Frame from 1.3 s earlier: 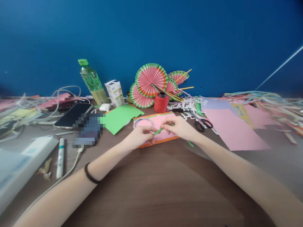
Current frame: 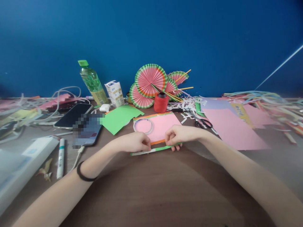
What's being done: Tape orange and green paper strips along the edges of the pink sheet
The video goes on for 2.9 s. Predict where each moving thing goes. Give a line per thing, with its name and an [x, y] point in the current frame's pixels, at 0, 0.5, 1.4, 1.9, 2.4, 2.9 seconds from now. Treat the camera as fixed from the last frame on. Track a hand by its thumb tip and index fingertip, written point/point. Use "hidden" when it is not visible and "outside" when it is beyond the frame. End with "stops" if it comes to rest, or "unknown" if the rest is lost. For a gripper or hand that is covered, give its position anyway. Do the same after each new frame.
thin white tape roll: [143, 125] [143, 125] [144, 125] [145, 120] [146, 116] [150, 119]
left hand: [149, 149]/[148, 154] [149, 148]/[148, 152] [144, 134]/[145, 134] [144, 126]/[145, 126] [144, 121]/[145, 120] [151, 124]/[150, 124]
right hand: [169, 145]/[169, 146] [176, 149]/[175, 148] [177, 144]/[177, 143] [180, 146]/[180, 144] [179, 142]/[177, 142] [168, 119]/[161, 119]

